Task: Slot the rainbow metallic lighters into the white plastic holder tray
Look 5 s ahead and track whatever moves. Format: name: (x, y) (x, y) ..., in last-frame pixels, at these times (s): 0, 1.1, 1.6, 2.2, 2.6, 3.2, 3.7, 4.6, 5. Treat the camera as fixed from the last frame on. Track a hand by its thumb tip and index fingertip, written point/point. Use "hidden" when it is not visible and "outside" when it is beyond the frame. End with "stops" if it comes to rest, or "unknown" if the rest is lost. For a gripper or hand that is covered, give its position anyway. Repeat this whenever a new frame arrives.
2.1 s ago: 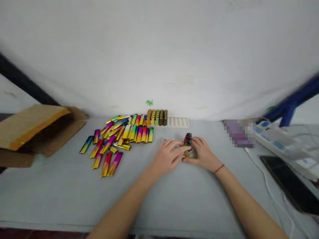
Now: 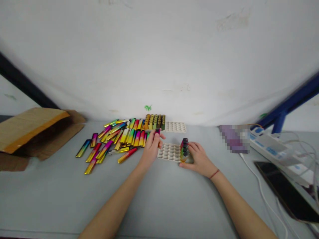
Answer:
magenta and gold lighter: (157, 136) hidden (147, 142) (165, 140) (174, 143) (178, 145) stops
red and gold lighter: (128, 155) (128, 155) (128, 155) (128, 155) (128, 155) (128, 155) (133, 152) (145, 143) (144, 143)

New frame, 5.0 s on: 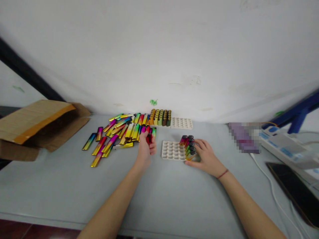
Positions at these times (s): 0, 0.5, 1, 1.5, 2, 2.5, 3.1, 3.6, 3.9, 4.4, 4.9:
red and gold lighter: (149, 139) (150, 139) (149, 139) (148, 138) (152, 138) (179, 143) (182, 145) stops
purple and gold lighter: (110, 143) (110, 143) (110, 143) (110, 143) (110, 143) (110, 143) (110, 143) (110, 143) (109, 139) (107, 133) (150, 135)
left hand: (148, 130)/(151, 141) (148, 131)/(151, 141) (148, 132)/(150, 141) (146, 132)/(150, 140) (151, 130)/(154, 135) (180, 142)/(182, 138) (181, 146)/(182, 142) (175, 143)/(177, 136) (119, 131)/(115, 130) (115, 132)/(110, 133) (156, 133)/(150, 130)

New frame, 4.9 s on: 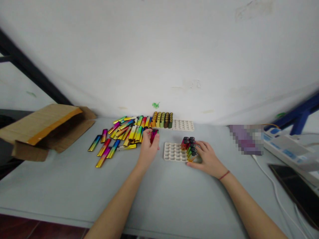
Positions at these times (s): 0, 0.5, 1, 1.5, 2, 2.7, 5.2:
purple and gold lighter: (153, 137) (156, 143) (155, 143) (154, 142) (153, 142) (172, 143) (185, 144)
left hand: (159, 134)/(153, 132) (155, 134)/(159, 146) (153, 138)/(157, 145) (152, 136)/(155, 145) (153, 137)/(155, 145) (173, 143)/(173, 140) unknown

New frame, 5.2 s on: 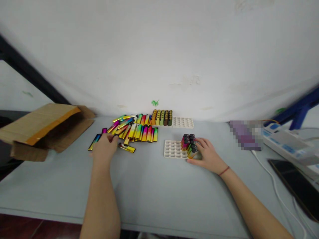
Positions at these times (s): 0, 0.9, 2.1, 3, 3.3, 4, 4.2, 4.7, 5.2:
blue and gold lighter: hidden (160, 129) (156, 135) (155, 135) (163, 138) (182, 146) (184, 146) stops

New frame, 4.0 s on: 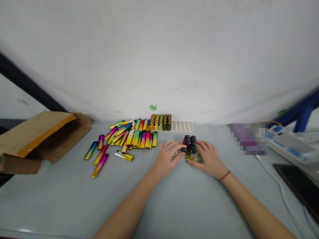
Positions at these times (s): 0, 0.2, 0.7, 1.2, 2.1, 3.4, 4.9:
silver and gold lighter: (124, 156) (124, 156) (124, 156) (124, 156) (128, 153) (160, 138) (155, 142)
left hand: (184, 153)/(186, 147) (184, 153)/(185, 147) (172, 147)/(177, 140) (114, 152)/(111, 155) (127, 156)/(122, 157) (159, 124)/(164, 129) (154, 136)/(156, 145)

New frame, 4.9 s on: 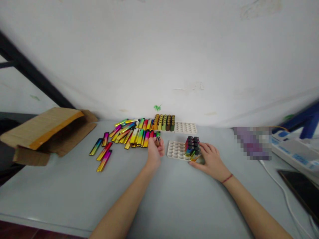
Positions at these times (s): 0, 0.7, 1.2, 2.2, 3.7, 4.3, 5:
silver and gold lighter: (158, 141) (157, 141) (161, 143) (187, 155) stops
pink and gold lighter: (105, 161) (105, 161) (105, 161) (105, 161) (105, 161) (115, 151) (146, 144)
left hand: (157, 135)/(158, 144) (155, 135)/(158, 144) (160, 133)/(163, 139) (188, 155)/(188, 148) (116, 150)/(112, 153) (120, 151)/(121, 149) (144, 126)/(147, 130)

